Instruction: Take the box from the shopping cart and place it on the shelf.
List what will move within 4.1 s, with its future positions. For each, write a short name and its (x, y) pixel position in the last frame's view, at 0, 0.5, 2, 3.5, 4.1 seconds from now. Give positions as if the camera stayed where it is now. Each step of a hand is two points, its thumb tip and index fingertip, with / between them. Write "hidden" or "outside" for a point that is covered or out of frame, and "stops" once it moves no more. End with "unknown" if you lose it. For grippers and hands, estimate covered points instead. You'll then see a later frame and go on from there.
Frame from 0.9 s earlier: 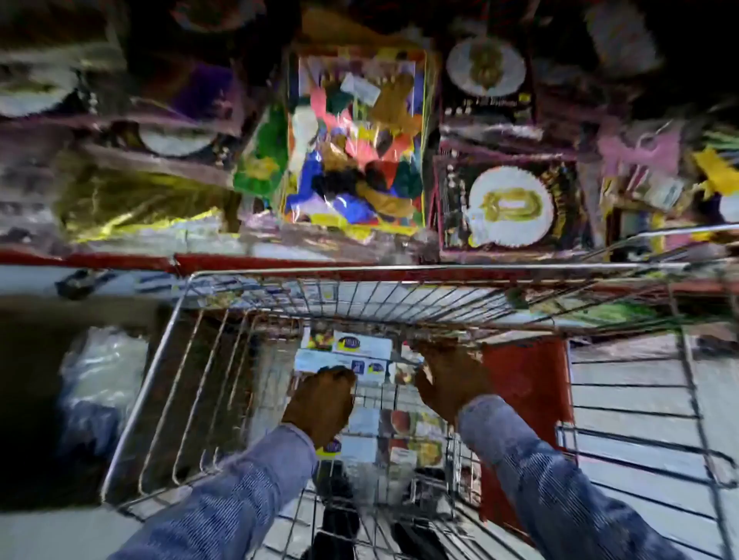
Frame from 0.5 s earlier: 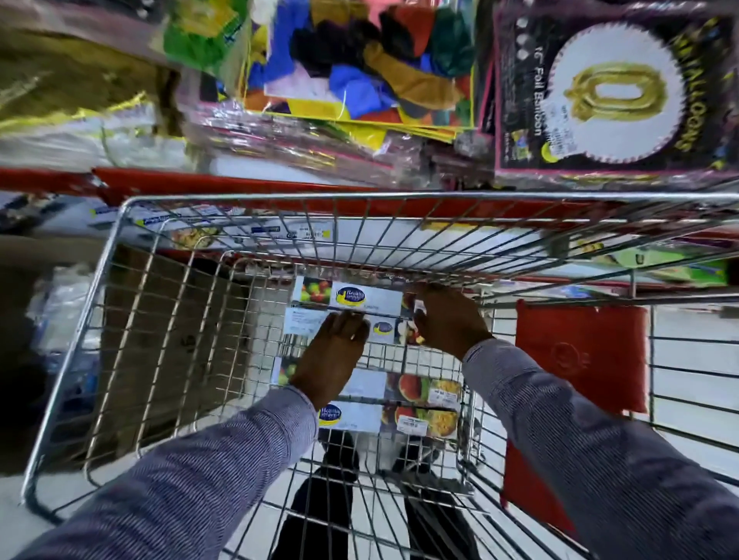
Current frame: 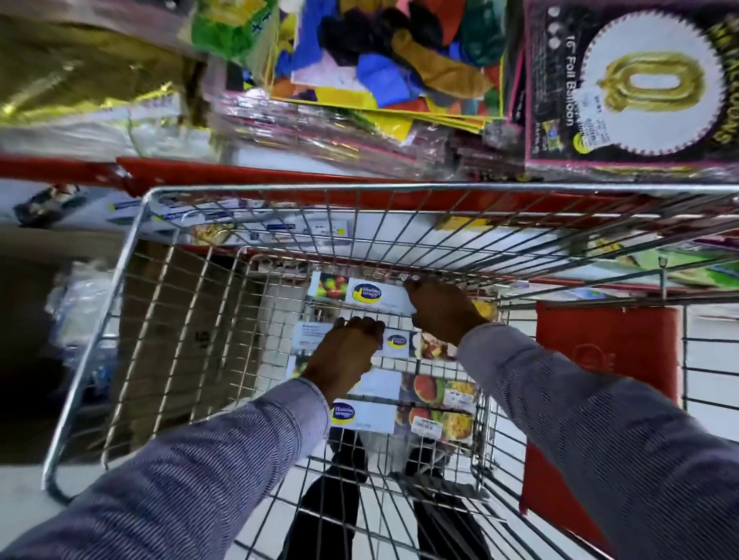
light blue food wrap box: (402, 299) (427, 211) hidden hidden hidden
light blue food wrap box: (383, 342) (376, 364) hidden hidden hidden
left hand: (352, 359)/(371, 332) (324, 453)/(348, 325) unknown
right hand: (420, 314)/(412, 283) (463, 268)/(471, 168) unknown

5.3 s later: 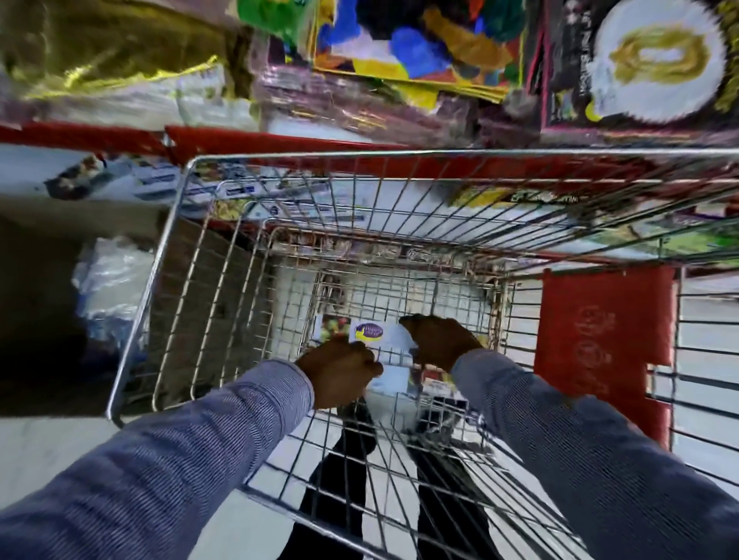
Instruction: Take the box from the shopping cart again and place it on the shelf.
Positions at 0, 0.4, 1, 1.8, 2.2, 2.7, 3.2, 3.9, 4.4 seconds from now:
light blue food wrap box: (398, 338) (410, 285) hidden hidden hidden hidden hidden hidden hidden
light blue food wrap box: (390, 378) (395, 375) (487, 251) hidden hidden hidden hidden hidden hidden
left hand: (350, 388)/(355, 380) (371, 372)/(373, 358) (426, 373)/(460, 187) unknown
right hand: (415, 350)/(406, 316) (426, 309)/(430, 265) unknown

